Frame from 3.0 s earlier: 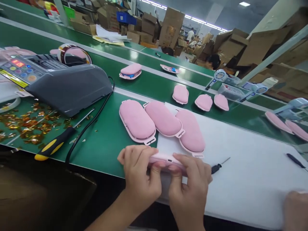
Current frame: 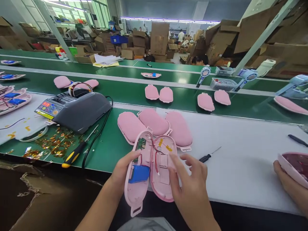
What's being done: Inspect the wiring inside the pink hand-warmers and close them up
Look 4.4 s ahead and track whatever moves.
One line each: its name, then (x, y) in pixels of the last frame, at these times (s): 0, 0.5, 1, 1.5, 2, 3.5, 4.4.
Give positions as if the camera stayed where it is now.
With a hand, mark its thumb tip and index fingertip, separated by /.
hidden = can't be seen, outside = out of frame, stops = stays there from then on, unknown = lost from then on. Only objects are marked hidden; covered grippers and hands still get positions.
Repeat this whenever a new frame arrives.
pink hand-warmer: (150, 170) (155, 170) (158, 170) (159, 170) (160, 168) (159, 167) (160, 170)
left hand: (143, 152)/(152, 153) (148, 157)/(156, 140) (151, 155)/(155, 139) (155, 159)/(156, 138) (160, 164)/(157, 137) (152, 154)/(161, 142) (158, 162)/(161, 142)
right hand: (173, 169)/(169, 154) (161, 160)/(154, 163) (166, 148)/(157, 148) (161, 154)/(163, 160) (161, 154)/(165, 161) (161, 147)/(164, 157) (161, 148)/(161, 158)

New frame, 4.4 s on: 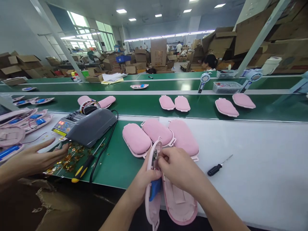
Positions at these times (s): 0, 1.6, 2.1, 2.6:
small black screwdriver: (218, 167) (218, 167) (204, 172) (182, 181)
right hand: (165, 160)/(165, 171) (211, 180)/(208, 169) unknown

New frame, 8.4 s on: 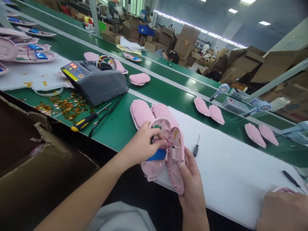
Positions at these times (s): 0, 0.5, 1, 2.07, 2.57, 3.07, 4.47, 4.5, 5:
pink hand-warmer: (166, 154) (162, 156) (163, 151) (160, 148) (198, 184) (150, 153) (166, 154) (165, 155) (166, 152)
left hand: (164, 141)/(165, 141) (154, 137)/(163, 125) (157, 139)/(167, 129) (165, 128)/(165, 122) (192, 197)/(198, 158) (153, 165)/(173, 122) (153, 150)/(157, 145) (154, 152)/(157, 146) (155, 150)/(158, 143)
right hand: (179, 161)/(180, 147) (169, 166)/(174, 149) (168, 153)/(171, 140) (164, 149)/(165, 140) unknown

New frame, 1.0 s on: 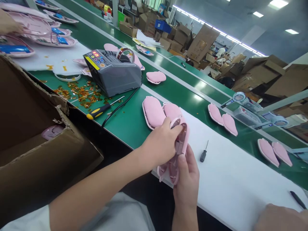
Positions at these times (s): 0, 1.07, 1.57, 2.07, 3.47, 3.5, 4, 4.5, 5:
pink hand-warmer: (174, 151) (173, 147) (204, 183) (165, 149) (172, 159) (171, 161) (172, 157) (171, 159) (171, 160)
left hand: (170, 138)/(181, 130) (184, 128)/(180, 122) (209, 201)/(216, 164) (189, 165)/(193, 124) (165, 149)/(169, 144) (166, 150)/(170, 145) (167, 149)/(171, 142) (165, 151)/(171, 146) (166, 159)/(171, 151)
right hand: (180, 153)/(183, 141) (177, 149)/(176, 140) unknown

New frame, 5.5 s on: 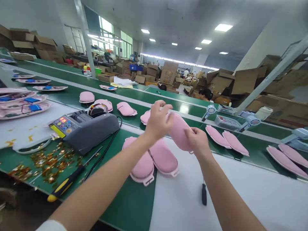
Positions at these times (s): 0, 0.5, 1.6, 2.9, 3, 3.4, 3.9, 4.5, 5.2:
pink hand-warmer: (179, 131) (182, 124) (200, 139) stops
pink hand-warmer: (146, 117) (157, 116) outside outside outside outside outside outside outside
left hand: (168, 118)/(168, 114) (155, 114)/(153, 115) (143, 195)/outside (155, 191)/(179, 209) (155, 190)/(177, 207) (151, 193)/(169, 204) (158, 195)/(178, 197) (162, 204)/(178, 214) (166, 204)/(172, 182)
right hand: (186, 131)/(185, 133) (169, 117)/(171, 117) outside/(175, 221) outside/(192, 212) outside/(183, 223) outside (180, 212)/outside (174, 210)/(172, 218) (173, 214)/(176, 226)

